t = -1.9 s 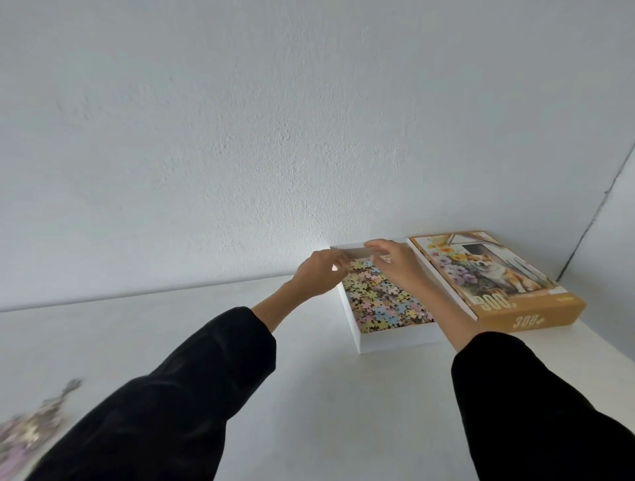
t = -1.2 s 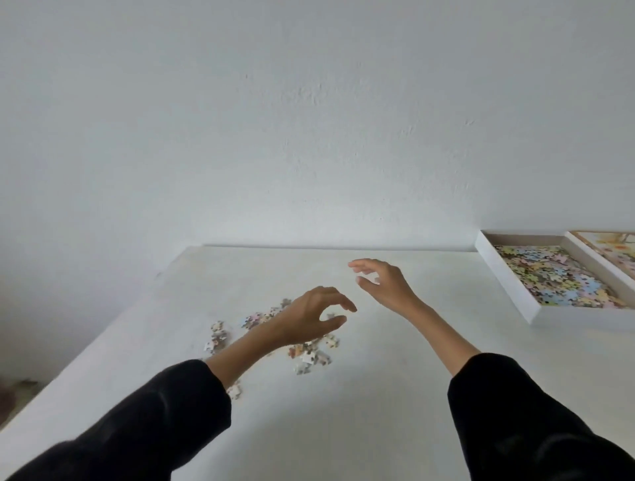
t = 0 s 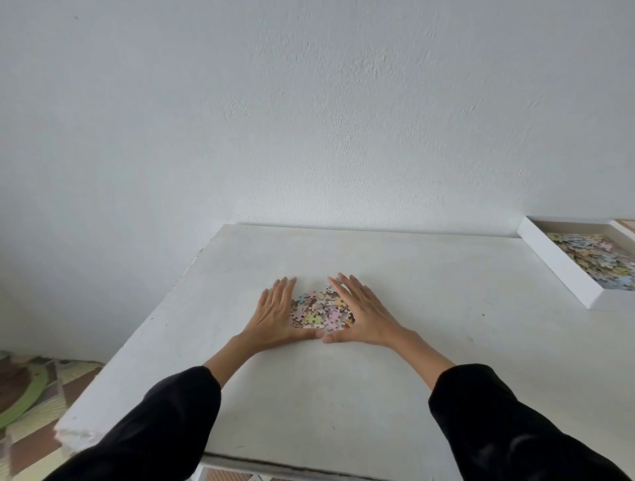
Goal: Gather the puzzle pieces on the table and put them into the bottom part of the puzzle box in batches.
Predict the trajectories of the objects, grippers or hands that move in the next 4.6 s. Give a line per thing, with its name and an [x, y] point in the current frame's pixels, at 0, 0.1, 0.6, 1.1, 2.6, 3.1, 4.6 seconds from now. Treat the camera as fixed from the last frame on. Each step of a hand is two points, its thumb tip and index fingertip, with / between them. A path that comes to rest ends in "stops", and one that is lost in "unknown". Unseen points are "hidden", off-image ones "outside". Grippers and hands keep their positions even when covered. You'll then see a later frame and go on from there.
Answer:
bunch of puzzle pieces: [309, 310] [308, 309] [308, 311] [304, 312] [373, 253] [489, 230] [579, 248]
bunch of puzzle pieces: [336, 309] [335, 308] [344, 312] [345, 312] [424, 243] [550, 216] [607, 260]
left hand: [324, 332]/[295, 275] [323, 331]/[300, 274] [320, 332]/[318, 285] [314, 319]/[318, 305] [386, 254]/[383, 249] [495, 234]/[494, 232] [596, 268]/[590, 255]
right hand: [323, 340]/[329, 276] [321, 337]/[329, 274] [329, 339]/[328, 288] [336, 316]/[336, 304] [406, 246]/[400, 241] [525, 217]/[521, 211] [598, 264]/[587, 254]

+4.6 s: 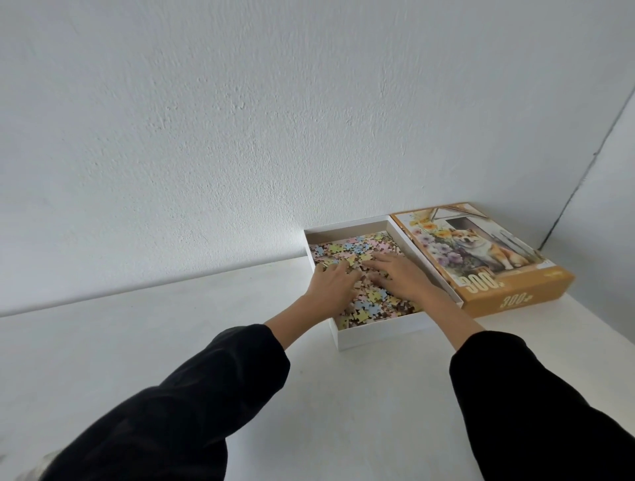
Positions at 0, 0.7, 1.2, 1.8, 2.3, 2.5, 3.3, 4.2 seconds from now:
left hand: [357, 287]/[357, 268] [348, 277]/[353, 270] [244, 326]/[254, 317] outside outside outside outside outside
right hand: [368, 275]/[363, 263] [371, 256]/[364, 249] [279, 277]/[270, 269] [63, 391]/[48, 381] outside outside outside outside

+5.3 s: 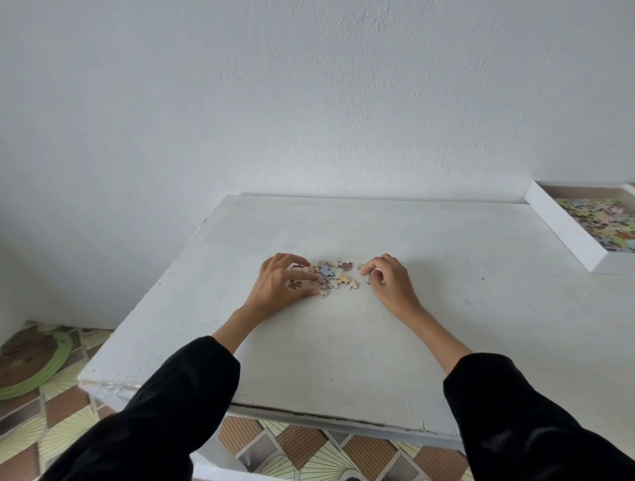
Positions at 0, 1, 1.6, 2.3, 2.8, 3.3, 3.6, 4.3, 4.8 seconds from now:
small handful of puzzle pieces: [298, 277] [306, 274] [297, 277] [297, 282] [303, 272] [306, 276] [305, 274] [311, 261] [305, 269]
small handful of puzzle pieces: [377, 275] [367, 278] [372, 266] [379, 272] [364, 285] [365, 278] [367, 271] [372, 272] [367, 266]
left hand: [321, 289]/[318, 276] [327, 284]/[320, 277] [300, 268]/[296, 275] [321, 297]/[326, 286] [310, 265]/[310, 268] [324, 271]/[323, 264] [325, 272]/[323, 267] [316, 259]/[316, 258] [314, 262]/[317, 270]
right hand: [379, 274]/[365, 276] [347, 285]/[348, 275] [358, 270]/[362, 265] [375, 266]/[368, 277] [334, 290]/[334, 273] [344, 283]/[351, 279] [358, 268]/[348, 262] [364, 272]/[356, 278] [347, 258]/[354, 260]

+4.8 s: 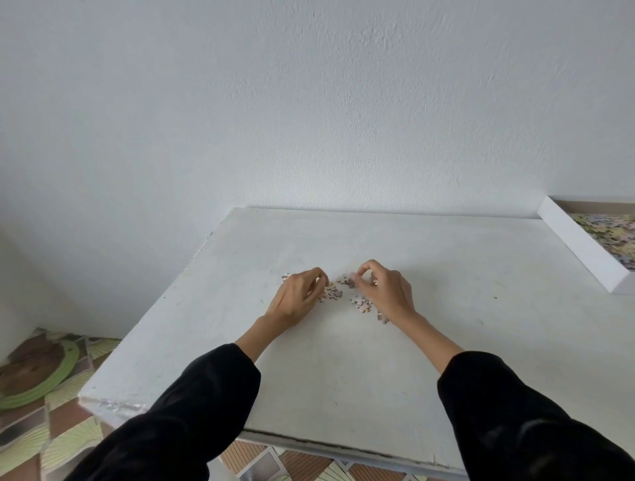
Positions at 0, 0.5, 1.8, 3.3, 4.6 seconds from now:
small handful of puzzle pieces: [374, 283] [370, 280] [376, 276] [390, 289] [414, 294]
left hand: [319, 278]/[323, 287] [331, 282]/[331, 275] [301, 281]/[310, 292] [322, 303]/[324, 285] [319, 278]/[323, 274]
right hand: [353, 274]/[360, 276] [349, 283]/[359, 279] [372, 272]/[363, 274] [368, 288]/[371, 283] [392, 274]/[410, 295]

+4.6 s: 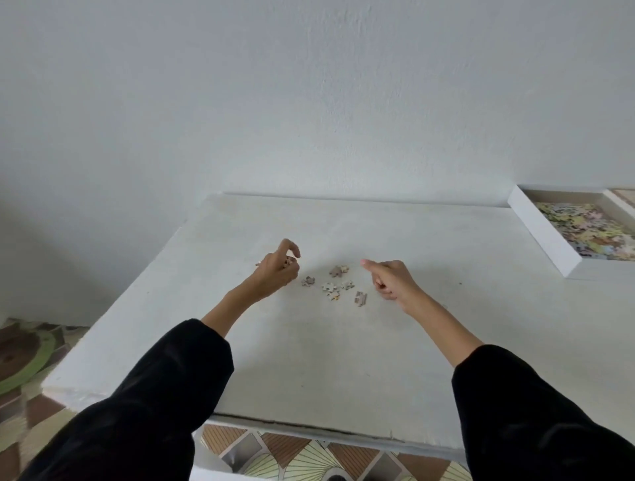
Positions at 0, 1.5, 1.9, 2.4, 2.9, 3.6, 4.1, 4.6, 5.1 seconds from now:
small handful of puzzle pieces: [287, 264] [310, 266] [308, 261] [296, 266] [300, 263] [299, 257] [304, 258] [301, 253] [285, 260]
small handful of puzzle pieces: [383, 281] [385, 267] [372, 259] [351, 260] [382, 256] [372, 249] stops
left hand: [292, 266]/[296, 262] [317, 268]/[320, 265] [307, 260]/[316, 268] [324, 287]/[326, 271] [321, 288]/[317, 277] [320, 283]/[316, 272] [318, 281]/[317, 276] [325, 266]/[321, 265] [299, 290]/[298, 279]
right hand: [363, 262]/[378, 282] [369, 258]/[362, 256] [348, 260]/[349, 263] [335, 267]/[342, 266] [374, 244]/[369, 246] [352, 249]/[355, 249] [350, 252]/[352, 241] stops

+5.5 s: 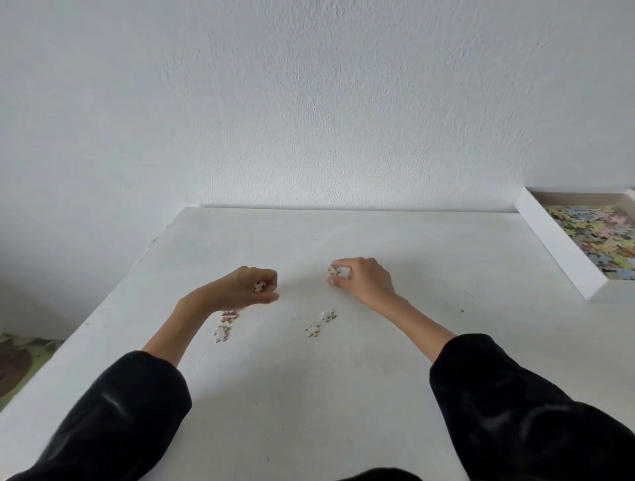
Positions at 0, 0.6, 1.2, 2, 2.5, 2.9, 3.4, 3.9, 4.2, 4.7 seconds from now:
small handful of puzzle pieces: [261, 286] [255, 276] [214, 290] [206, 293] [212, 291] [200, 281] [199, 292] [208, 297] [210, 286] [222, 284]
small handful of puzzle pieces: [351, 273] [339, 270] [293, 289] [308, 289] [290, 283] [277, 294] [267, 294] [287, 291] [296, 285] [293, 284]
left hand: [276, 296]/[262, 294] [262, 274]/[269, 287] [242, 297]/[245, 289] [234, 298]/[239, 286] [233, 298]/[222, 302] [226, 281]/[201, 286] [220, 285]/[232, 294] [237, 310]/[234, 306] [225, 281]/[222, 295] [235, 274]/[236, 281]
right hand: [329, 275]/[333, 260] [334, 272]/[321, 263] [268, 297]/[268, 283] [298, 284]/[278, 283] [274, 285]/[267, 293] [256, 309]/[255, 297] [242, 309]/[251, 304] [277, 283]/[259, 285] [282, 275]/[284, 285] [268, 276]/[277, 291]

